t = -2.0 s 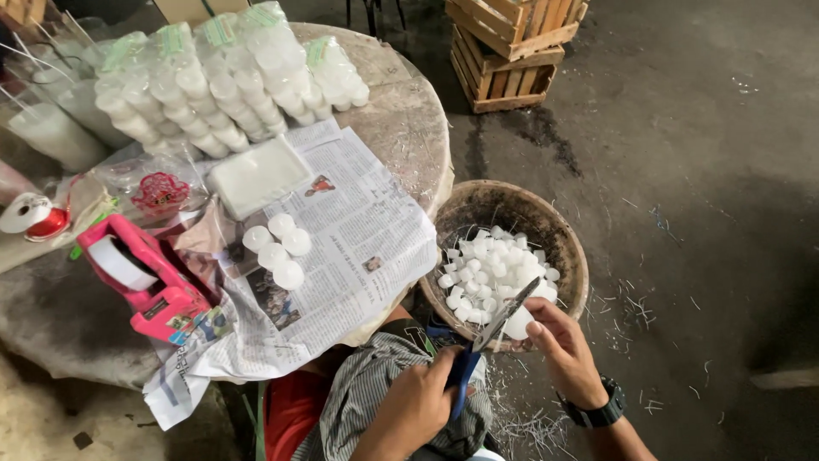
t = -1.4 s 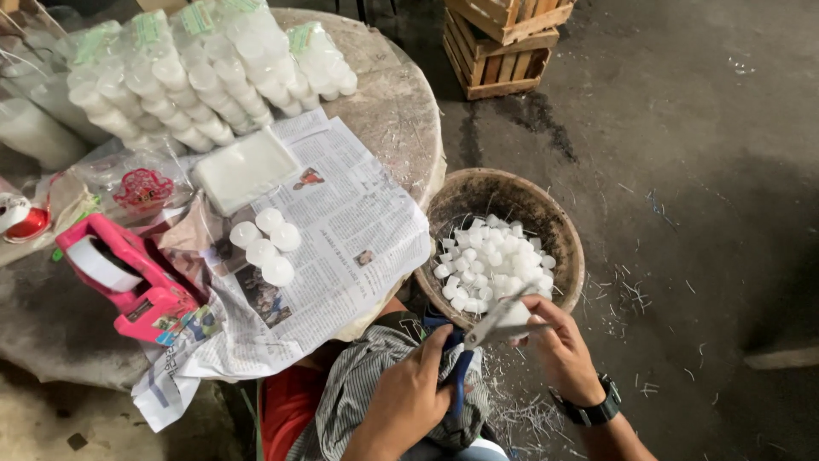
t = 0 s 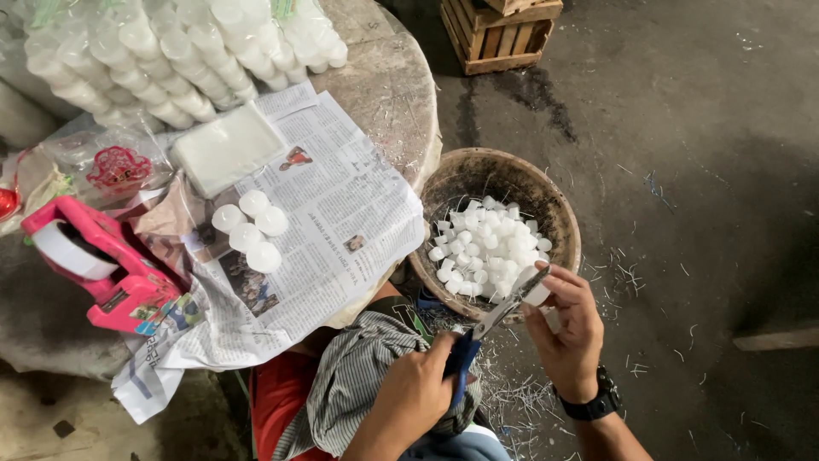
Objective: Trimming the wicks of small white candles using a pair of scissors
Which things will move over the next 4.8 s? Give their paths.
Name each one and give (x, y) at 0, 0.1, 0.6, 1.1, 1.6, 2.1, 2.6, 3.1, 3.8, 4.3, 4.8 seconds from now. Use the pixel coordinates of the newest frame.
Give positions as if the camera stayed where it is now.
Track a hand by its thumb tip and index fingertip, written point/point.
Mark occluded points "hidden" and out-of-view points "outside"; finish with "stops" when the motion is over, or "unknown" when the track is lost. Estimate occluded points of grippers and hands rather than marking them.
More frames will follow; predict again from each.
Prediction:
blue-handled scissors: (476, 336) (467, 324) (371, 159) stops
gray striped cloth: (358, 374) (358, 374) (358, 374) (382, 365) (390, 347) (386, 335) (398, 338) (386, 354) (374, 358) (386, 356) (379, 360)
small white candle: (534, 289) (537, 286) (526, 297) (531, 291) hidden hidden hidden hidden (499, 299) (474, 293) (447, 287)
left hand: (465, 366)/(459, 347) (466, 360)/(457, 335) (356, 173)/(361, 182) (442, 332)/(451, 339) (480, 301)/(491, 292) (485, 318)/(485, 290) (489, 326)/(507, 310) (482, 331)/(486, 318) (465, 321)/(465, 326) (471, 325)/(467, 277) (436, 302)/(453, 292)
right hand: (527, 305)/(544, 284) (533, 305)/(552, 272) (530, 309)/(534, 282) (539, 299)/(539, 278) (489, 332)/(502, 293) (500, 334)/(500, 290) (523, 322)/(511, 289) (522, 320)/(495, 310) (508, 322)/(509, 285) (490, 314)/(497, 299) (479, 307)/(443, 281)

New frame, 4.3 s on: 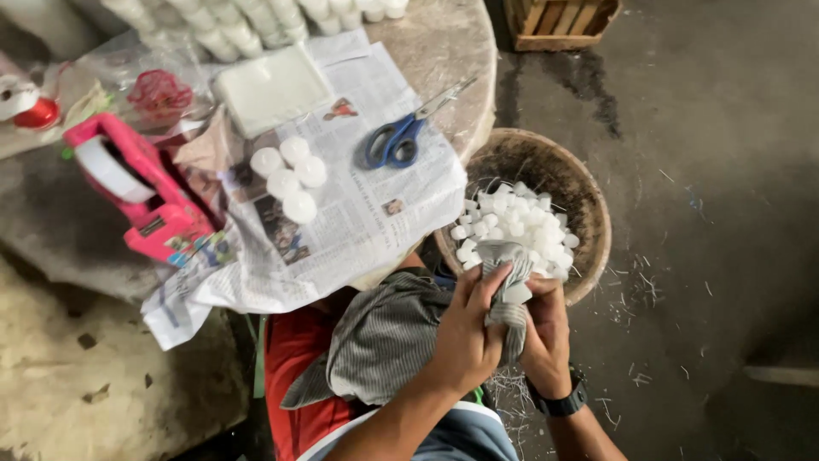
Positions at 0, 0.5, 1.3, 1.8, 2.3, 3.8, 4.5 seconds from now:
blue-handled scissors: (415, 119) (415, 119) (415, 119) (415, 119) (431, 113) (507, 238) (535, 293)
gray striped cloth: (403, 330) (369, 343) (419, 345) stops
small white candle: (504, 282) (479, 271) (323, 196) stops
small white candle: hidden hidden hidden hidden hidden (585, 251) (596, 282)
left hand: (500, 314)/(505, 265) (461, 285)/(479, 277) (466, 323)/(462, 306) (559, 200)/(556, 172) (436, 146)/(436, 106) (514, 279)/(518, 270) (519, 329)/(527, 287)
right hand: (519, 306)/(528, 292) (516, 298)/(476, 265) (410, 172)/(412, 141) (502, 298)/(492, 290) (492, 264)/(491, 258) (606, 257)/(582, 237) (620, 295)/(593, 260)

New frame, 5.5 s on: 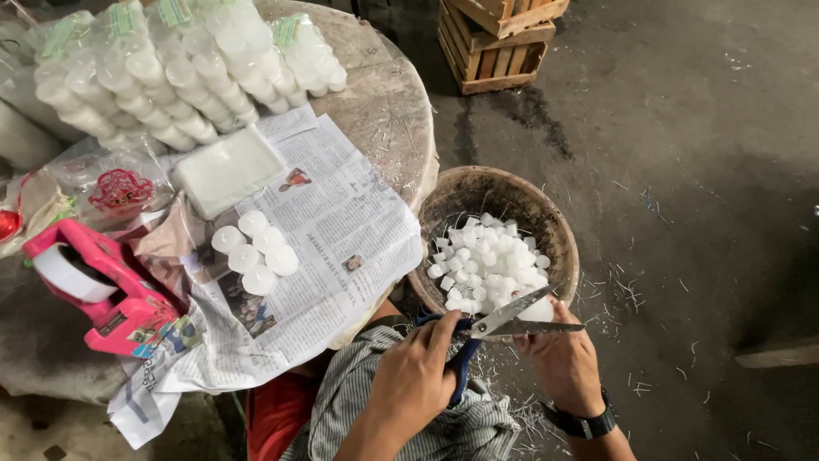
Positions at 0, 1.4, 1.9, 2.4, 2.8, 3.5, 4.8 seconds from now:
blue-handled scissors: (475, 332) (474, 329) (478, 330) (463, 324) (477, 320) (483, 326) (363, 190)
small white candle: (536, 311) (539, 300) (538, 299) (542, 293) (535, 293) (538, 290) (544, 293)
left hand: (459, 358)/(456, 310) (448, 364)/(453, 314) (459, 369)/(459, 318) (441, 360)/(443, 309) (451, 356)/(455, 310) (460, 368)/(462, 317) (487, 405)/(480, 356)
right hand: (556, 320)/(540, 296) (559, 309)/(523, 285) (546, 309)/(549, 351) (568, 294)/(538, 278) (559, 304)/(546, 347) (561, 304)/(543, 340) (565, 301)/(542, 275)

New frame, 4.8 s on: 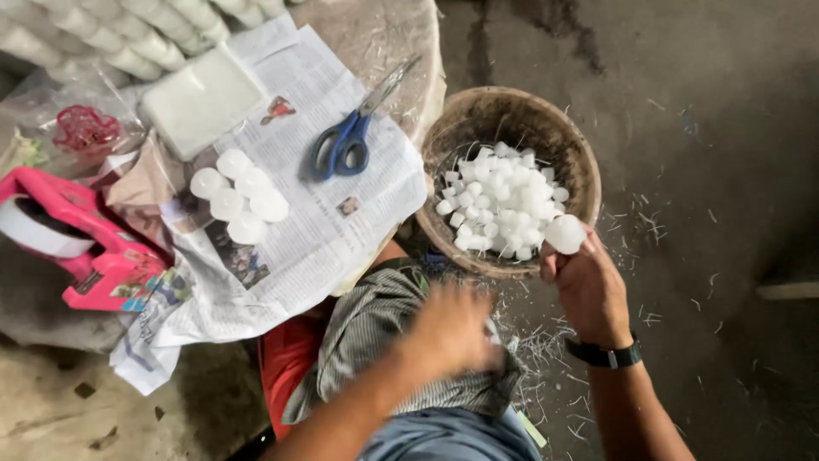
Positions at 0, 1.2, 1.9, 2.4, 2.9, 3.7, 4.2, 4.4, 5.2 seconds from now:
blue-handled scissors: (357, 119) (357, 119) (357, 119) (357, 119) (357, 119) (357, 119) (357, 119) (357, 119) (371, 107)
gray striped cloth: (390, 343) (382, 319) (375, 322) (380, 323) (383, 319) (388, 332) (377, 343) stops
small white candle: (564, 234) hidden hidden (498, 253) (488, 253) (317, 253) (267, 245) stops
left hand: (496, 349)/(489, 300) (470, 284)/(481, 265) (476, 282)/(462, 258) (451, 247)/(452, 236) (464, 248)/(463, 241) (467, 390)/(449, 372) (427, 381)/(428, 333) (399, 321)/(387, 249) (357, 150)/(354, 119)
right hand: (589, 244)/(562, 214) (545, 262)/(519, 269) (525, 267)/(505, 241) (516, 264)/(493, 236) (500, 263)/(484, 238) (299, 272)/(293, 235) (304, 249)/(308, 206) (412, 243)/(405, 188) (479, 249)/(477, 239)

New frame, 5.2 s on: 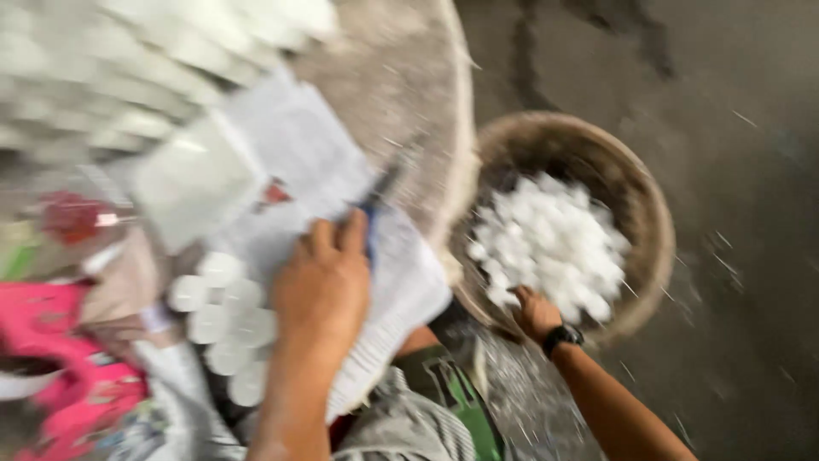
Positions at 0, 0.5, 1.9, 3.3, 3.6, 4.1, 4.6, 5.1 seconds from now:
blue-handled scissors: (371, 207) (373, 221) (494, 448) (499, 439) (499, 435) (502, 433) (432, 316) (347, 214)
small white candle: hidden hidden outside (579, 454) (588, 447) (605, 451) (614, 460) (605, 437)
left hand: (355, 255)/(352, 217) (391, 298)/(395, 259) outside/(489, 444) outside/(473, 429) outside/(478, 433) outside/(475, 435) (408, 411)/(403, 353) (374, 308)/(379, 291)
right hand: (511, 305)/(508, 291) (492, 301)/(498, 286) outside/(576, 439) outside/(585, 418) (585, 457)/(598, 421) (587, 450)/(618, 430) outside/(624, 418) outside/(615, 401)

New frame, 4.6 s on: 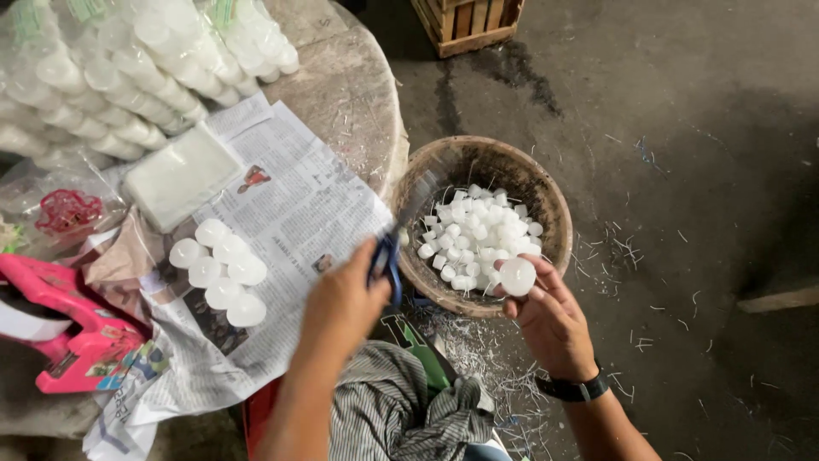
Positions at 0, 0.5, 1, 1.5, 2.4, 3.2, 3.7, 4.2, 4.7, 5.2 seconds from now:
blue-handled scissors: (394, 234) (323, 179) (323, 173) (323, 173) (323, 173) (323, 173) (323, 173) (323, 173) (323, 173) (337, 167)
gray striped cloth: (397, 407) (397, 407) (361, 376) (358, 385) (363, 382) (378, 377) (382, 389) (402, 416) stops
small white candle: (517, 275) (522, 290) (499, 294) (492, 295) hidden hidden (312, 279) (267, 281) (267, 281) hidden
left hand: (383, 283)/(376, 245) (351, 230)/(354, 222) (430, 341)/(441, 298) (451, 327)/(444, 286) (459, 332)/(454, 303) (446, 314)/(449, 301) (473, 427)/(480, 410) (437, 434)/(443, 386) (433, 224)/(428, 188) (342, 200)/(332, 179)
right hand: (533, 289)/(522, 257) (537, 305)/(526, 273) (511, 309)/(508, 278) (510, 302)/(497, 286) (486, 319)/(475, 293) (469, 326)/(459, 293) (313, 300)/(292, 275) (349, 270)/(349, 235) (444, 347)/(420, 328) (500, 288)/(493, 278)

